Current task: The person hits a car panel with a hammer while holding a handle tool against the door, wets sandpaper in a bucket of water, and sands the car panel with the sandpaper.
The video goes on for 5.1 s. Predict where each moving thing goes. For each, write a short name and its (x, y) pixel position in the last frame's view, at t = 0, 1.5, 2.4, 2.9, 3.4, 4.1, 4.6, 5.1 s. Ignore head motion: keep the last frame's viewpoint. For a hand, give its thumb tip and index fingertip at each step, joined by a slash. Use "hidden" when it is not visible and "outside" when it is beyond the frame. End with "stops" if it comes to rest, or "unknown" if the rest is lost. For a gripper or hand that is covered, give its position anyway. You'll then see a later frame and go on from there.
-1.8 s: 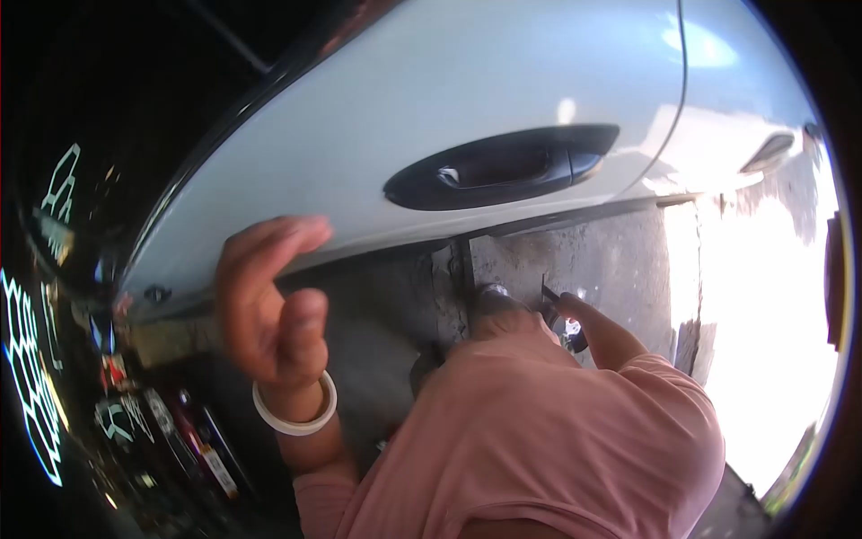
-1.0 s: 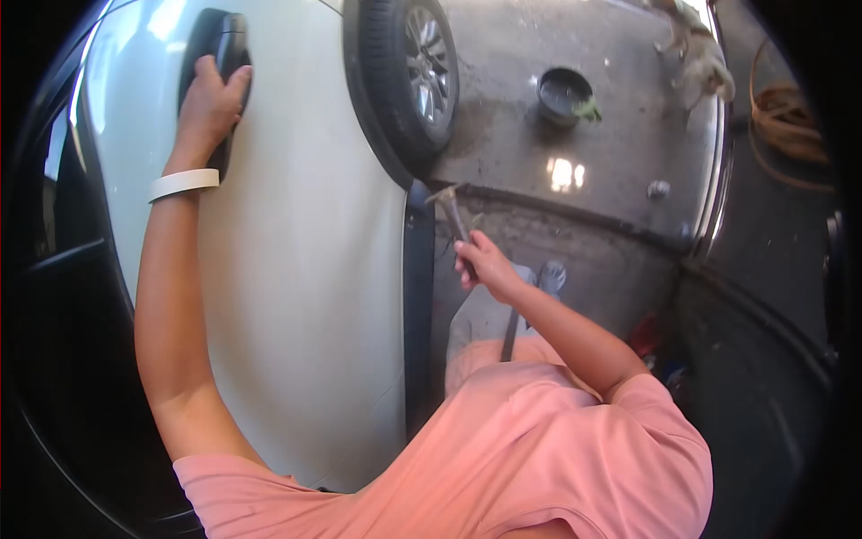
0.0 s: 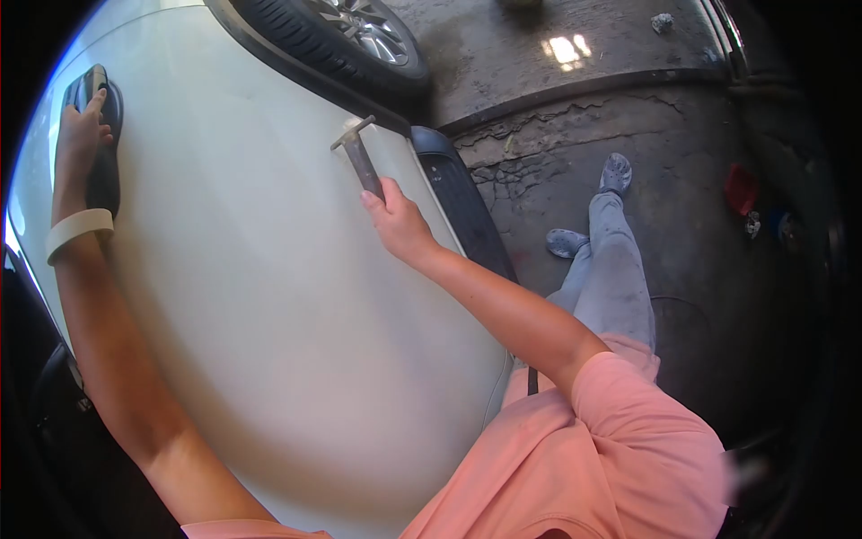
metal body hammer: (361, 159) (417, 158) (378, 218) (380, 189) (384, 148) (375, 169) (351, 161) (342, 110)
right hand: (367, 194)/(374, 194) (397, 194)/(404, 189) (388, 241)/(400, 243) unknown

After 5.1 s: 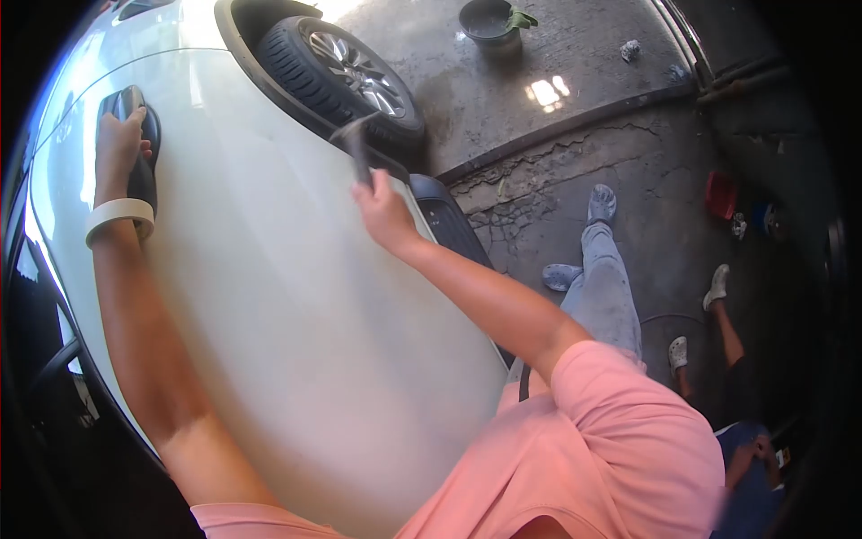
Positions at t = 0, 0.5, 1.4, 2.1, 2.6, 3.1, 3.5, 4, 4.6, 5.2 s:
metal body hammer: (360, 152) (408, 192) (391, 205) (393, 293) (402, 258) (598, 201) (665, 79) (638, 20) outside hidden
left hand: (143, 104)/(128, 120) (141, 105)/(128, 121) (138, 109)/(131, 114) (107, 143)/(106, 134) (118, 136)/(113, 125) (106, 121)/(92, 120) (106, 99)/(87, 133) (117, 88)/(92, 126) (110, 103)/(98, 124) outside/(244, 3)
right hand: (357, 185)/(369, 185) (392, 229)/(403, 225) (392, 253)/(404, 246) (392, 312)/(405, 315) (413, 276)/(422, 276) (597, 232)/(601, 238) (669, 101)/(672, 118) (651, 52)/(654, 53) outside unknown

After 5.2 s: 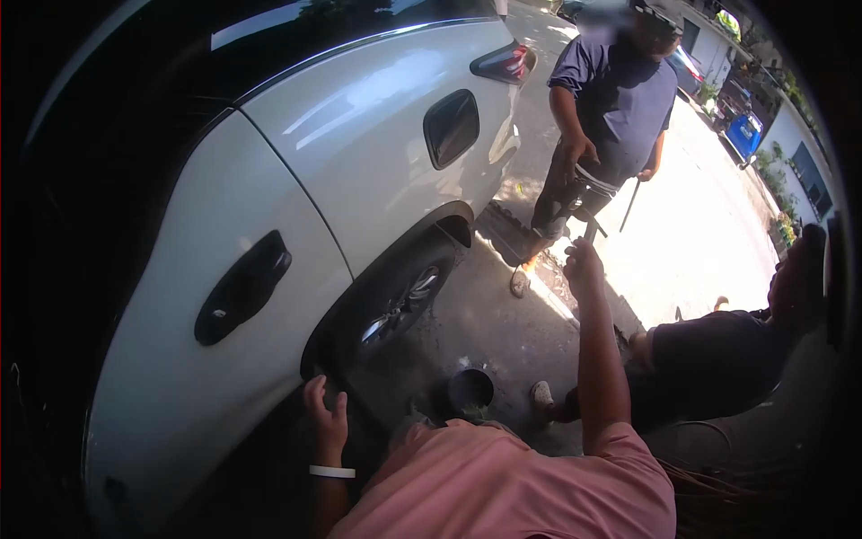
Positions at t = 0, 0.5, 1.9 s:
metal body hammer: (590, 233) (543, 278) hidden
left hand: (342, 395)/(324, 378) (419, 504)/(417, 506) (86, 437)/(60, 409)
right hand: (581, 241)/(574, 240) (550, 264)/(547, 270) (445, 494)/(452, 489)

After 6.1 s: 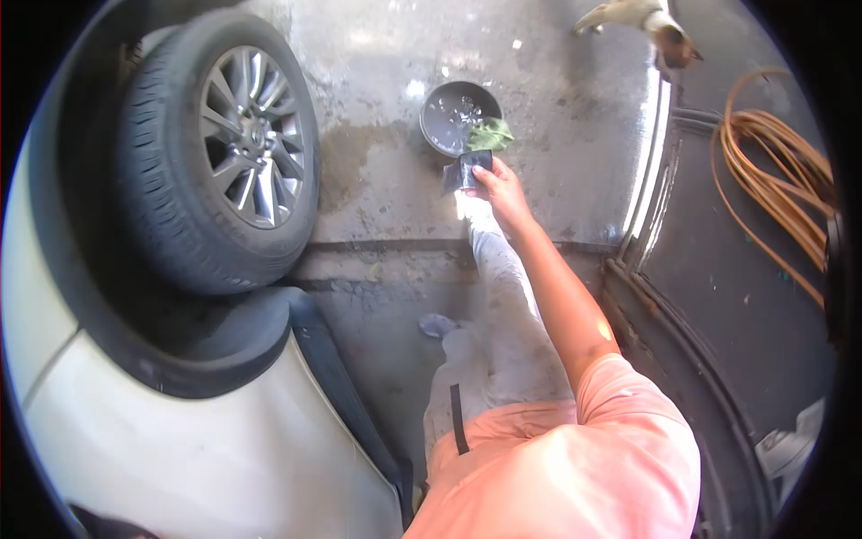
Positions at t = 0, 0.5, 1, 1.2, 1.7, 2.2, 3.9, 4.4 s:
dark sandpaper piece: (467, 171) (553, 407) (372, 457) (334, 461) (286, 499) (290, 496) hidden (283, 492)
right hand: (475, 168)/(469, 161) (565, 420)/(568, 396) (442, 383)/(442, 355) (337, 474)/(322, 447) (288, 511)/(279, 494) (286, 503)/(280, 484) unknown

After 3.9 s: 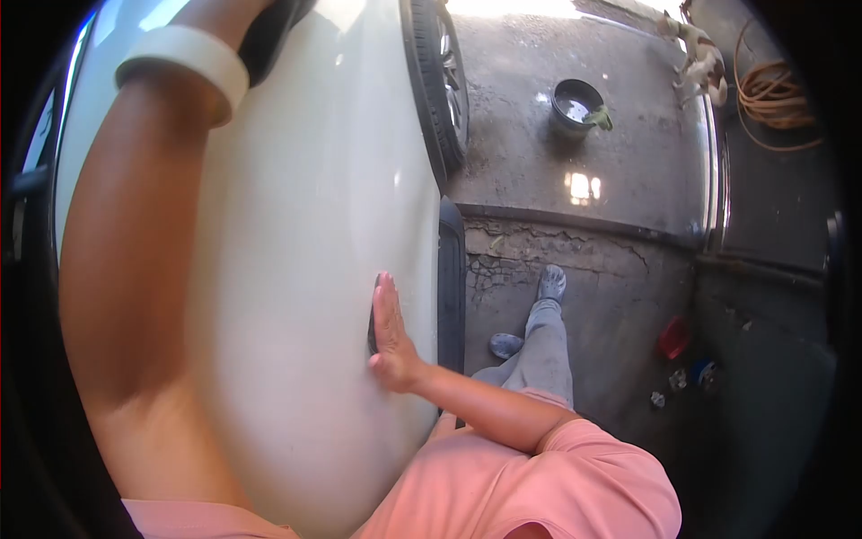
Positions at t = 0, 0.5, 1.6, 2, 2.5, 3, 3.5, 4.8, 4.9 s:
dark sandpaper piece: hidden (395, 296) (418, 166) (407, 123) (399, 98) (409, 175) (401, 222) (381, 307) (376, 283)

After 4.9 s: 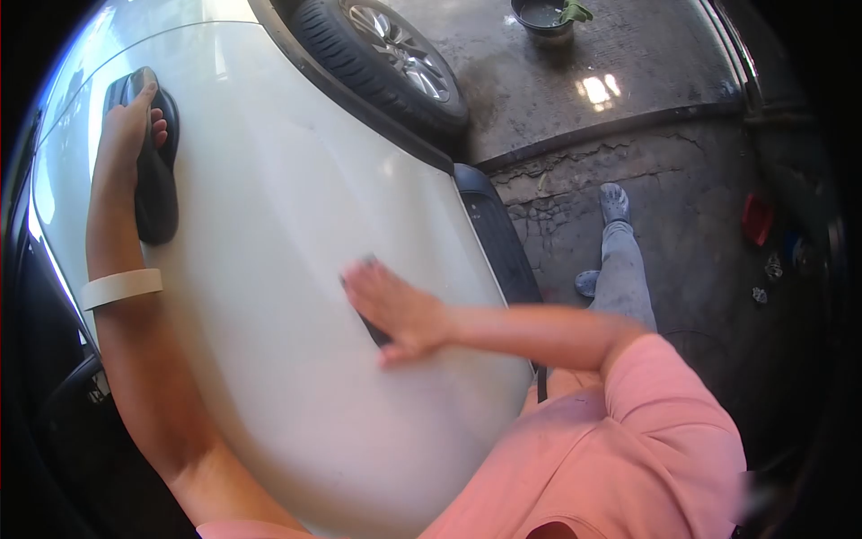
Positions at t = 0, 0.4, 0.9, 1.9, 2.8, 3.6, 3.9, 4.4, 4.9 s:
dark sandpaper piece: (369, 313) (355, 316) (313, 240) hidden (317, 220) (238, 90) (311, 175) outside hidden
left hand: (155, 79)/(151, 109) (156, 78)/(149, 109) (155, 81)/(153, 106) (134, 100)/(150, 95) (154, 93)/(159, 97) (134, 83)/(135, 115) (133, 80)/(135, 107) (124, 87)/(126, 113) (125, 88)/(131, 122)
right hand: (368, 353)/(344, 278) (354, 356)/(328, 279) (307, 285)/(299, 206) (303, 165)/(315, 135) (319, 244)/(315, 184) (233, 117)/(239, 66) (315, 179)/(311, 164) outside unknown

